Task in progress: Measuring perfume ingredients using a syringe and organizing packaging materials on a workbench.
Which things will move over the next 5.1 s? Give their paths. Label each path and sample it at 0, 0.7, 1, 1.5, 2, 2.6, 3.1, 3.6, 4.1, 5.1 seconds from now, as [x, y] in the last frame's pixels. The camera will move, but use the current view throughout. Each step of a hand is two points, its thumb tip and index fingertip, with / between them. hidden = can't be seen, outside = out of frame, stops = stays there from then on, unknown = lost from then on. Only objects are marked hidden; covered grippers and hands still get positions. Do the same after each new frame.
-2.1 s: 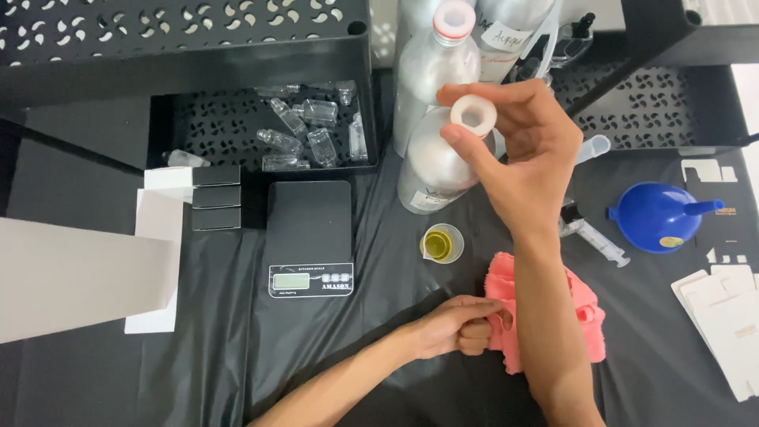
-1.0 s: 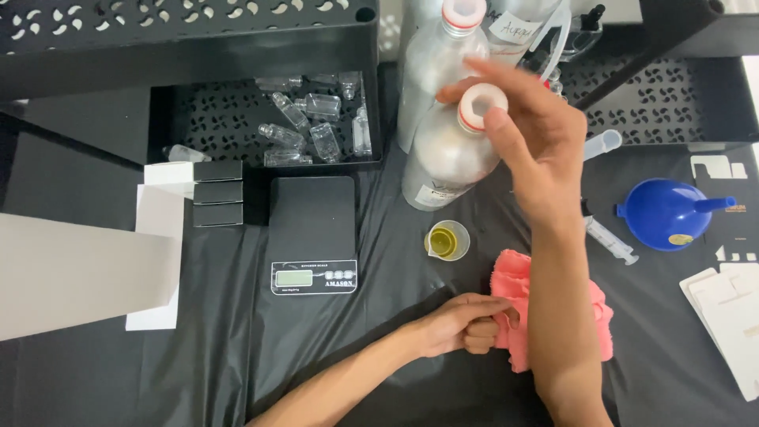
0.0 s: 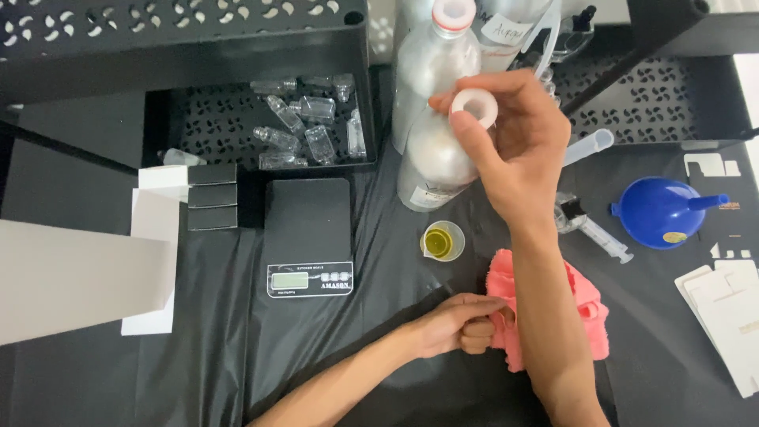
right hand: [451, 111]/[464, 96] [426, 126]/[482, 91] [459, 113]/[455, 95] [461, 113]/[449, 91] [466, 116]/[454, 83] [447, 112]/[480, 112] [461, 114]/[454, 95] [440, 128]/[454, 91] [411, 207]/[457, 101] [536, 120]/[530, 95]

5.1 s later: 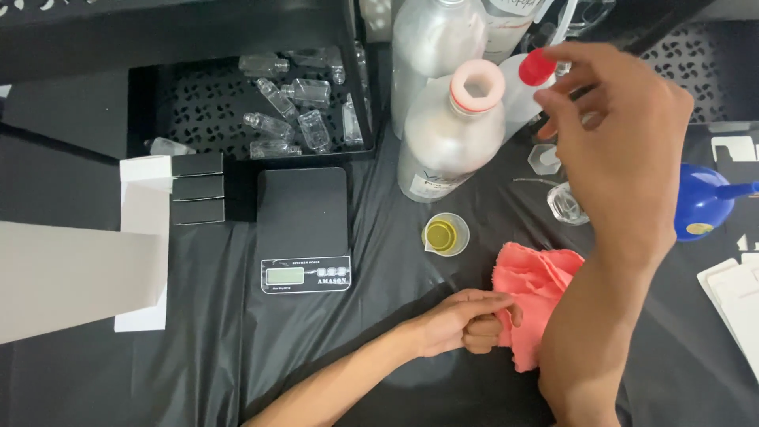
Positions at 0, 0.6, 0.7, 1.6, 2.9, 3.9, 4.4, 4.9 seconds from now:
plastic wash bottle with red cap: [522, 91] [520, 91] [518, 92] [745, 189] [626, 327] [583, 290] [572, 311] [541, 290]
clear plastic graduated cylinder: [553, 152] [553, 152] [553, 152] [553, 152] [536, 292] [491, 286] [492, 277] [474, 279]
left hand: [509, 299]/[511, 327] [512, 304]/[514, 334] [511, 304]/[512, 334] [537, 310]/[544, 332] [544, 319]/[546, 276] [492, 297]/[493, 276] [493, 291]/[492, 271] [481, 296]/[484, 269]
right hand: [548, 95]/[541, 66] [496, 108]/[544, 65] [493, 105]/[543, 63] [667, 219]/outside [577, 344]/[637, 245] [526, 313]/[559, 234] [536, 327]/[548, 252] [519, 321]/[538, 253]

